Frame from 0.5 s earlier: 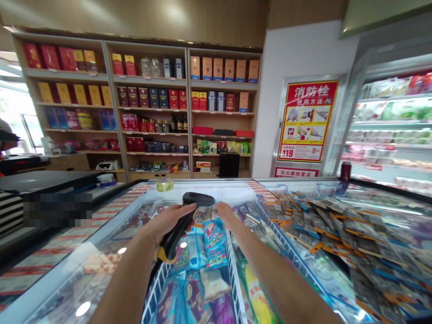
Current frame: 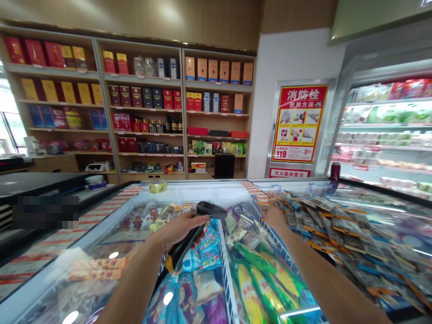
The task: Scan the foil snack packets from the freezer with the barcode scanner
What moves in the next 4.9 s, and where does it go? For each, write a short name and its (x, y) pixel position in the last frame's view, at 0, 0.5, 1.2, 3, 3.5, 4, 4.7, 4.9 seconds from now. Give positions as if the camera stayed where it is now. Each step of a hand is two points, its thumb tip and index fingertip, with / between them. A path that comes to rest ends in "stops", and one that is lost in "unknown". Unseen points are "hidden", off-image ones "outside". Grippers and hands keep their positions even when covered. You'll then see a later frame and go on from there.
black and yellow barcode scanner: (190, 236) (202, 242) (210, 245) (224, 247) (178, 231) (151, 232) (169, 240) (176, 245)
orange-edged foil snack packet: hidden hidden (265, 206) hidden hidden (208, 217) (214, 217) (214, 217)
left hand: (213, 216)/(205, 228) (224, 225)/(217, 234) (231, 228)/(224, 238) (240, 224)/(235, 239) (191, 206)/(190, 221) (163, 210)/(164, 221) (183, 217)/(181, 230) (194, 222)/(189, 236)

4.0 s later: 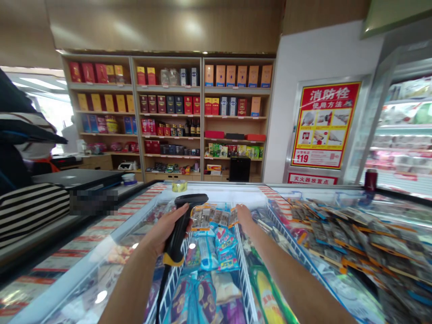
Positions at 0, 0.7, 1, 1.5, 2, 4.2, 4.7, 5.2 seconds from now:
black and yellow barcode scanner: (182, 227) (196, 235) (203, 241) (208, 244) (212, 246) (227, 259) (224, 257) (225, 262)
blue-edged foil snack packet: hidden hidden hidden hidden (304, 233) (292, 205) (279, 216) (289, 214)
left hand: (191, 207)/(191, 217) (209, 215)/(206, 227) (219, 221)/(214, 234) (226, 226)/(219, 240) (227, 226)/(221, 243) (243, 237)/(237, 251) (241, 234)/(234, 249) (244, 240)/(237, 254)
right hand: (232, 205)/(230, 206) (304, 211)/(301, 206) (320, 228)/(320, 222) (308, 231)/(307, 235) (300, 233)/(302, 225) (292, 212)/(290, 204) (278, 226)/(280, 224) (293, 217)/(296, 214)

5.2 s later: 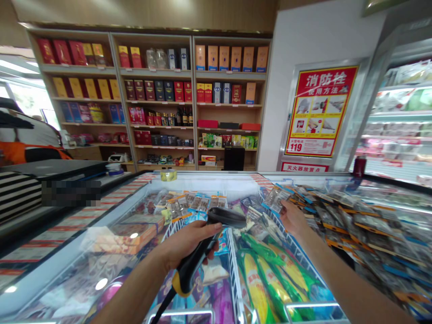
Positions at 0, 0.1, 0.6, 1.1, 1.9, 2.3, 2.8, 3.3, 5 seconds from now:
black and yellow barcode scanner: (203, 246) (203, 246) (203, 245) (203, 245) (203, 243) (202, 243) (206, 246) (236, 222) (241, 226)
left hand: (222, 224)/(217, 238) (223, 224)/(218, 238) (221, 222)/(217, 236) (221, 222)/(217, 236) (221, 221)/(216, 236) (220, 221)/(216, 237) (225, 225)/(220, 240) (261, 209)/(250, 219) (260, 210)/(252, 221)

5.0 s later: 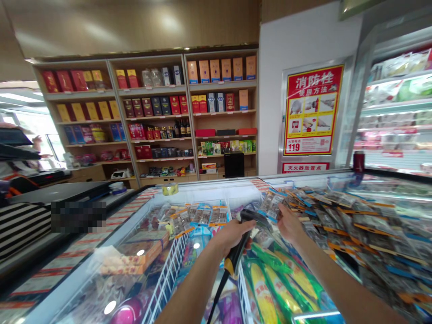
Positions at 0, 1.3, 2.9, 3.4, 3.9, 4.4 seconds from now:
black and yellow barcode scanner: (242, 238) (221, 240) (165, 236) (170, 238) (186, 240) (196, 246)
blue-edged foil snack packet: (272, 206) (274, 206) (238, 214) (218, 217) hidden hidden
left hand: (258, 221)/(252, 231) (238, 222)/(233, 231) (178, 215)/(177, 230) (183, 218)/(181, 230) (200, 222)/(198, 236) (211, 227)/(208, 242)
right hand: (276, 203)/(278, 204) (280, 204)/(281, 205) (242, 210)/(245, 209) (220, 209)/(225, 211) (286, 213)/(289, 214) (288, 228)/(292, 218)

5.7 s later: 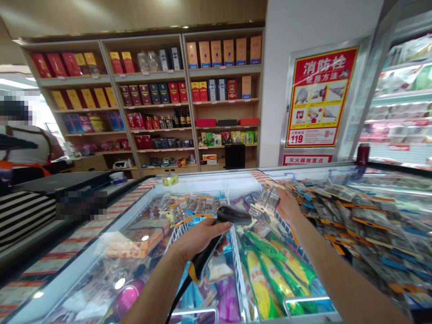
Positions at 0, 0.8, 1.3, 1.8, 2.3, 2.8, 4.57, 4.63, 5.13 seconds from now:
black and yellow barcode scanner: (212, 240) (210, 244) (210, 243) (210, 242) (211, 241) (211, 242) (281, 218) (299, 217) (369, 241)
orange-edged foil snack packet: (269, 198) (270, 196) (270, 197) (270, 197) (270, 197) (270, 197) hidden hidden (305, 227)
right hand: (274, 187)/(275, 187) (275, 187)/(279, 191) (275, 187)/(278, 189) (275, 187)/(278, 188) (276, 188)/(277, 187) (275, 188)/(277, 187) (284, 204)/(275, 207) (299, 202)/(290, 206) (357, 220)/(346, 223)

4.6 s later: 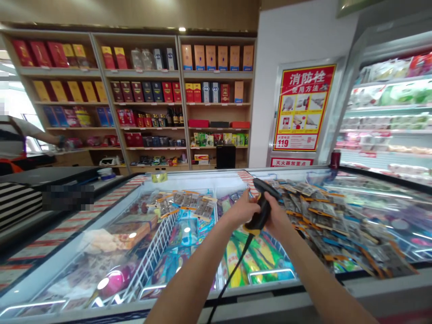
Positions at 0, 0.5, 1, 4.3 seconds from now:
black and yellow barcode scanner: (262, 206) (305, 221) (274, 242) (201, 203)
orange-edged foil snack packet: hidden (272, 216) (209, 209) hidden
left hand: (259, 208)/(256, 195) (266, 223)/(265, 220) (201, 202)/(207, 200) (201, 201)/(207, 205)
right hand: (262, 194)/(256, 197) (299, 206)/(293, 209) (259, 226)/(263, 241) (285, 190)/(285, 191)

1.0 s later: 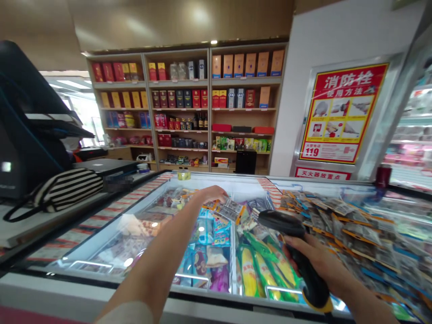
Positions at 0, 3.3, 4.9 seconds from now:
black and yellow barcode scanner: (300, 256) (224, 204) (216, 213)
left hand: (223, 203)/(229, 202) (225, 202)/(230, 206) (221, 200)/(225, 214)
right hand: (283, 237)/(287, 252) (314, 203)/(313, 205) unknown

